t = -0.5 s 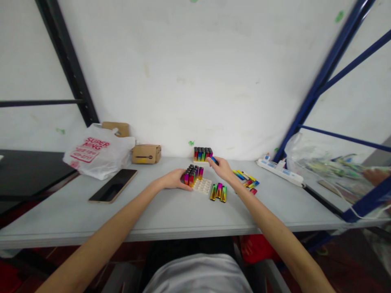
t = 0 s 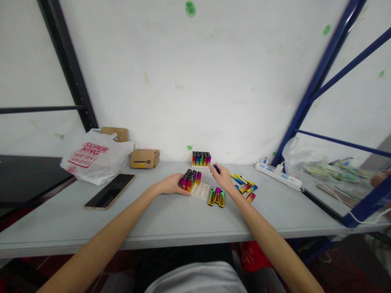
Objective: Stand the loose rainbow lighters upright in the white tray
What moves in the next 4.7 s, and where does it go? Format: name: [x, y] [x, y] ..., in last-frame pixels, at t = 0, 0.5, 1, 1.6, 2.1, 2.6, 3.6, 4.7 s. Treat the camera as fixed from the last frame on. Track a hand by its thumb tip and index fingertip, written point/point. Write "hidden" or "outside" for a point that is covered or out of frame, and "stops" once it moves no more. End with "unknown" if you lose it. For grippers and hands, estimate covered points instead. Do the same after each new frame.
blue and gold lighter: [217, 169] [200, 177] [197, 179] [199, 178] [199, 178] [199, 178] [199, 178] hidden
blue and gold lighter: [238, 180] [238, 180] [238, 180] [229, 178] [224, 177] [213, 174] [216, 175] [201, 178]
right hand: [211, 167]/[213, 174] [199, 180]/[205, 185] [197, 180]/[203, 186] [224, 169]/[227, 170] [223, 177]/[224, 177] [209, 172]/[210, 173] [210, 172]/[216, 179] [200, 179]/[205, 184]

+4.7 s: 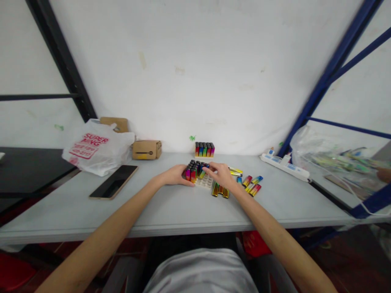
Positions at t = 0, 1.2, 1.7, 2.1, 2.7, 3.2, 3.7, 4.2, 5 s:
silver and gold lighter: [235, 170] hidden [218, 163] [217, 166] [214, 168] [209, 167] [206, 176] [200, 176] [199, 174]
silver and gold lighter: [236, 173] [236, 173] hidden hidden hidden hidden hidden hidden [224, 167]

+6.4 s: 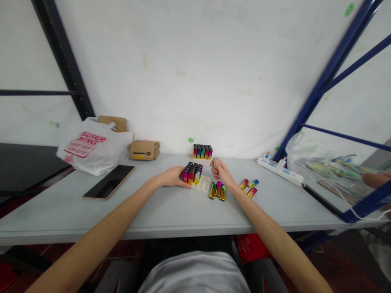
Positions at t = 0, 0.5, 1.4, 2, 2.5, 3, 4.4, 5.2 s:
silver and gold lighter: [214, 165] [216, 170] [197, 180] [196, 178] [192, 179] stops
blue and gold lighter: [235, 187] [235, 187] [235, 187] [235, 187] [235, 187] [231, 182] [215, 167] [206, 171]
right hand: [214, 159]/[213, 167] [214, 161]/[215, 173] [196, 178]/[203, 180] [191, 181]/[198, 180] [222, 172]/[225, 180] [225, 184]/[224, 176] [209, 166]/[213, 172] [204, 166]/[207, 174]

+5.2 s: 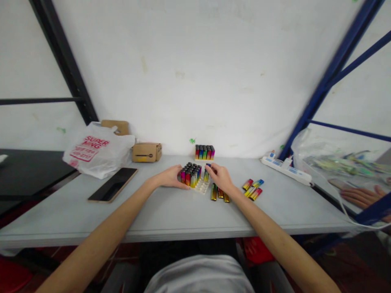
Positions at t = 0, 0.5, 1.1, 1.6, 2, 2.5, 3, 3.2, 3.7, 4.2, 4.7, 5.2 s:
green and gold lighter: [226, 197] [226, 197] [225, 194] [222, 165] [221, 165] [220, 166] [216, 168] [216, 170] [215, 170] [204, 178] stops
right hand: [206, 167]/[210, 175] [202, 176]/[206, 178] [220, 187]/[219, 179] [219, 161]/[220, 162] unknown

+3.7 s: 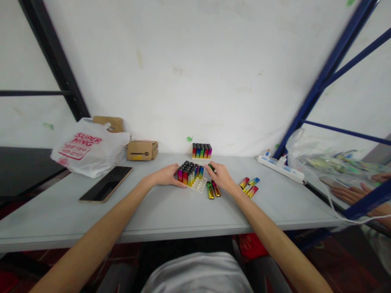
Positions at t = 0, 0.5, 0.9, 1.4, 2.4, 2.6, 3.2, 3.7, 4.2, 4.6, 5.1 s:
green and gold lighter: [213, 169] [201, 177] [200, 178] [199, 176] stops
red and gold lighter: [252, 191] [252, 191] [252, 191] [252, 191] [252, 191] [248, 195] [238, 189] [231, 185] [229, 188] [238, 190] [232, 173]
blue and gold lighter: [254, 181] [254, 181] [254, 181] [254, 181] [254, 181] [245, 181] [224, 180] stops
red and gold lighter: [244, 183] [244, 183] [244, 183] [244, 183] [244, 183] [244, 183] [221, 177] stops
pink and gold lighter: [247, 188] [247, 188] [247, 188] [247, 188] [247, 188] [244, 192] [221, 195] stops
right hand: [206, 167]/[208, 173] [200, 172]/[204, 176] [198, 172]/[204, 175] [197, 172]/[203, 175] [213, 171]/[216, 174] [238, 179]/[243, 172] [224, 168]/[223, 170] [229, 178]/[233, 172] [229, 180]/[234, 184] [230, 182]/[232, 180] [228, 163]/[228, 166]

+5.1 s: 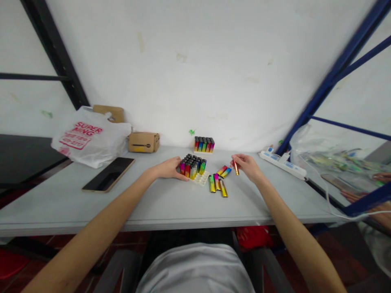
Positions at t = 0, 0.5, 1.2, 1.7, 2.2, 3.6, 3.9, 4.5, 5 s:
red and gold lighter: [236, 167] [217, 156] [215, 167] [214, 167] [206, 171] [201, 169] stops
blue and gold lighter: [226, 173] [226, 173] hidden hidden hidden [225, 171] [226, 166] [224, 160] [220, 166]
right hand: [232, 157]/[231, 160] [215, 154]/[214, 154] [208, 166]/[214, 172] [208, 166]/[210, 170] [205, 166]/[208, 171] [224, 167]/[227, 162] [225, 166]/[225, 161] [218, 157]/[218, 163] [215, 165]/[219, 172]

